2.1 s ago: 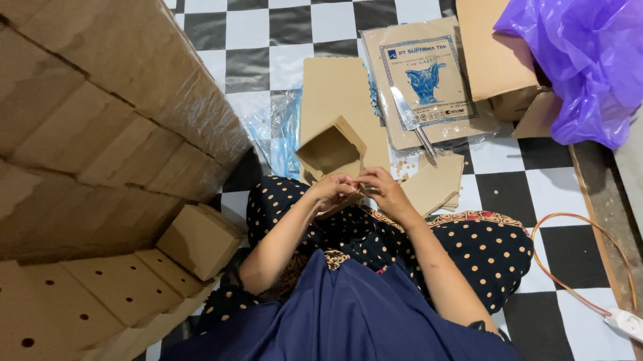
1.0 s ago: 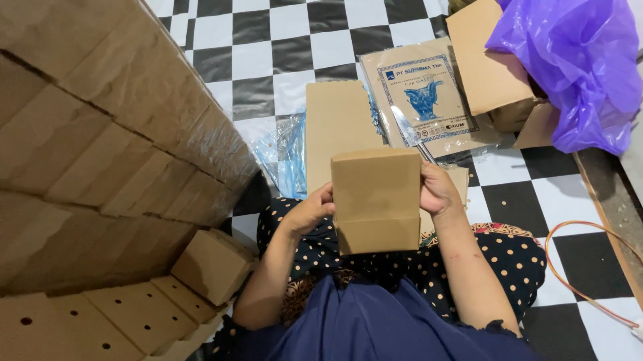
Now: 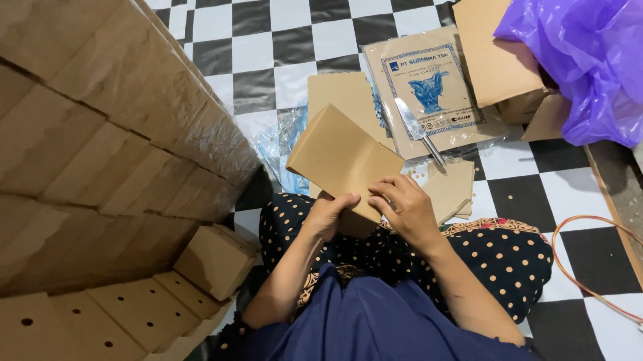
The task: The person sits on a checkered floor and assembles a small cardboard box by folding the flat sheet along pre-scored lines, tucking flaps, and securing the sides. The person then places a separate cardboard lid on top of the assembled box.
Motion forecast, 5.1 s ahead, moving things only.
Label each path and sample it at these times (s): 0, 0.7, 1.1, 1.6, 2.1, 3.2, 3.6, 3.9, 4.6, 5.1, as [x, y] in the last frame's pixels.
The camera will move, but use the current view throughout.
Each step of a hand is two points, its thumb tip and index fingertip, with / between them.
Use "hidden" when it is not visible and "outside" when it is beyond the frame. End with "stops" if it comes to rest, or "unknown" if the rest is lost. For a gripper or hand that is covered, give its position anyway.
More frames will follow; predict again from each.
small brown cardboard box: [344, 165] [339, 203] [341, 216] [347, 223] [327, 204] [366, 184] [355, 169] [359, 167] [355, 158] [355, 158]
small brown liner sheet: [448, 189] [448, 189] [448, 189] [448, 189] [448, 189] [448, 189] [428, 161] [436, 152] [405, 135] [342, 123]
left hand: [363, 188]/[353, 179] [359, 223]/[368, 200] [360, 211]/[365, 191] [333, 217]/[337, 202] [361, 193]/[362, 177] [339, 172]/[335, 172] [331, 162]/[323, 149] [338, 163]/[322, 151] [367, 188]/[366, 192] [336, 169]/[328, 154]
right hand: [367, 198]/[370, 190] [379, 197]/[381, 169] [373, 193]/[376, 174] [377, 187]/[376, 182] [371, 223]/[373, 180] [387, 172]/[402, 162] [439, 197]/[450, 178] [441, 197]/[453, 181] [390, 193]/[396, 183] [387, 172]/[389, 168]

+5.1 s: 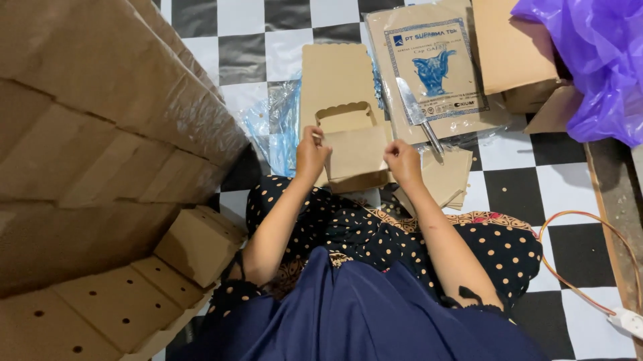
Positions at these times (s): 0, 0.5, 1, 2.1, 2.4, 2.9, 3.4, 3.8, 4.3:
small brown cardboard box: [351, 138] [351, 138] [351, 138] [358, 188] [352, 186] [350, 179] [348, 171] [349, 175] [351, 182]
small brown liner sheet: [356, 152] [353, 169] [352, 161] hidden hidden hidden hidden hidden hidden
left hand: [328, 150]/[321, 135] [338, 163]/[339, 166] [346, 176]/[341, 174] [334, 172]/[344, 172] [320, 170]/[335, 164] [330, 171]/[320, 158] [325, 153]/[320, 155] [326, 156]/[322, 150] [327, 166]/[323, 158]
right hand: [382, 156]/[385, 152] [373, 172]/[374, 174] [361, 173]/[364, 174] [397, 176]/[391, 179] [380, 182]/[384, 176] [383, 179]/[382, 161] [379, 156]/[373, 146] [383, 161]/[372, 154] [378, 178]/[383, 164]

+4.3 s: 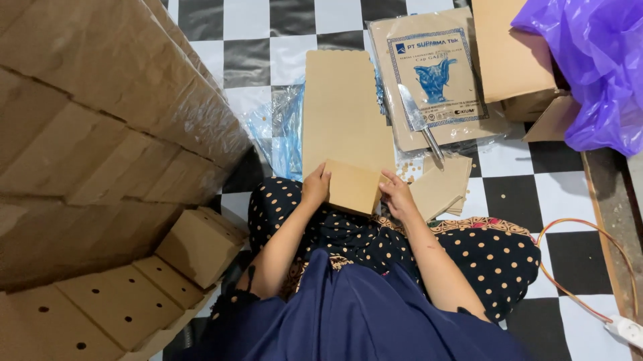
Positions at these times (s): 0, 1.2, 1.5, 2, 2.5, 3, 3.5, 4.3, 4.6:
small brown cardboard box: [353, 187] [349, 159] [346, 155] [334, 142] [332, 139] [335, 137] [359, 144] [346, 147] [335, 141]
left hand: [329, 170]/[324, 163] [327, 157]/[328, 173] [325, 150]/[320, 163] [316, 154]/[290, 146] [316, 160]/[288, 147] [332, 165]/[272, 145] [335, 177]/[321, 136] [325, 145]/[326, 122] [322, 139]/[310, 121]
right hand: [379, 183]/[383, 170] [374, 158]/[372, 154] [370, 160]/[378, 148] [383, 152]/[374, 150] [382, 146]/[378, 143] [392, 138]/[388, 128] [416, 134]/[403, 123] [367, 159]/[369, 132] [386, 149]/[377, 131]

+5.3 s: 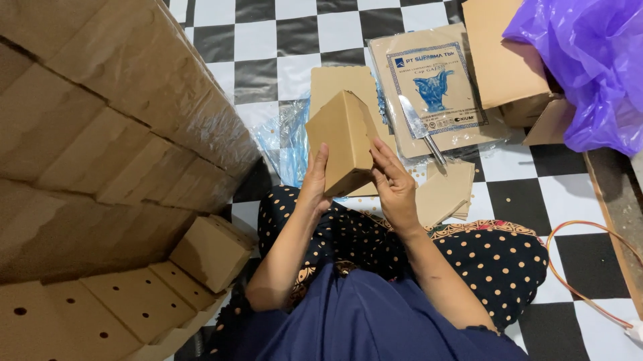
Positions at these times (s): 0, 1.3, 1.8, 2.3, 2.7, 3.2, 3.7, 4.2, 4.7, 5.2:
small brown cardboard box: [343, 143] [358, 151] [391, 156] [391, 157] [390, 160] [399, 168] [408, 168] [407, 171] [394, 170] [368, 168]
left hand: [323, 143]/[325, 135] [353, 171]/[312, 154] [364, 171]/[356, 138] [361, 174]/[354, 139] [362, 174]/[345, 154] [376, 172]/[368, 123] [394, 193]/[389, 133] [389, 204]/[383, 156] [354, 151]/[347, 120] [319, 137]/[325, 134]
right hand: [371, 168]/[368, 148] [393, 159]/[395, 143] [428, 168]/[426, 144] [420, 171]/[421, 147] [416, 168]/[419, 146] [454, 160]/[432, 142] [478, 167]/[446, 150] [465, 169]/[446, 152] [460, 152]/[443, 135] [408, 164]/[417, 140]

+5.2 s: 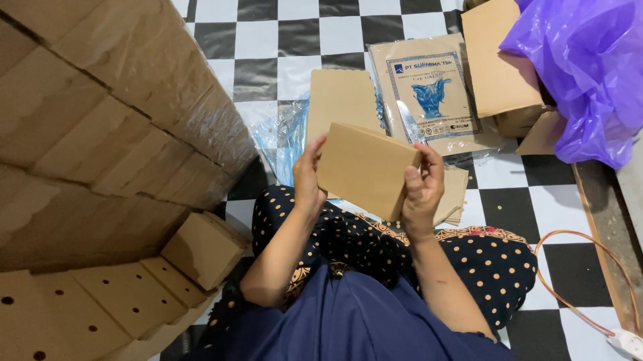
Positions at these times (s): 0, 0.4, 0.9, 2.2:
small brown cardboard box: [368, 171] [356, 154] [380, 155] [338, 160]
left hand: [320, 139]/[326, 137] [333, 156]/[344, 148] [350, 172]/[339, 135] [297, 162]/[302, 148]
right hand: [409, 169]/[418, 146] [381, 184]/[402, 166] [414, 171]/[402, 159] [417, 171]/[402, 137]

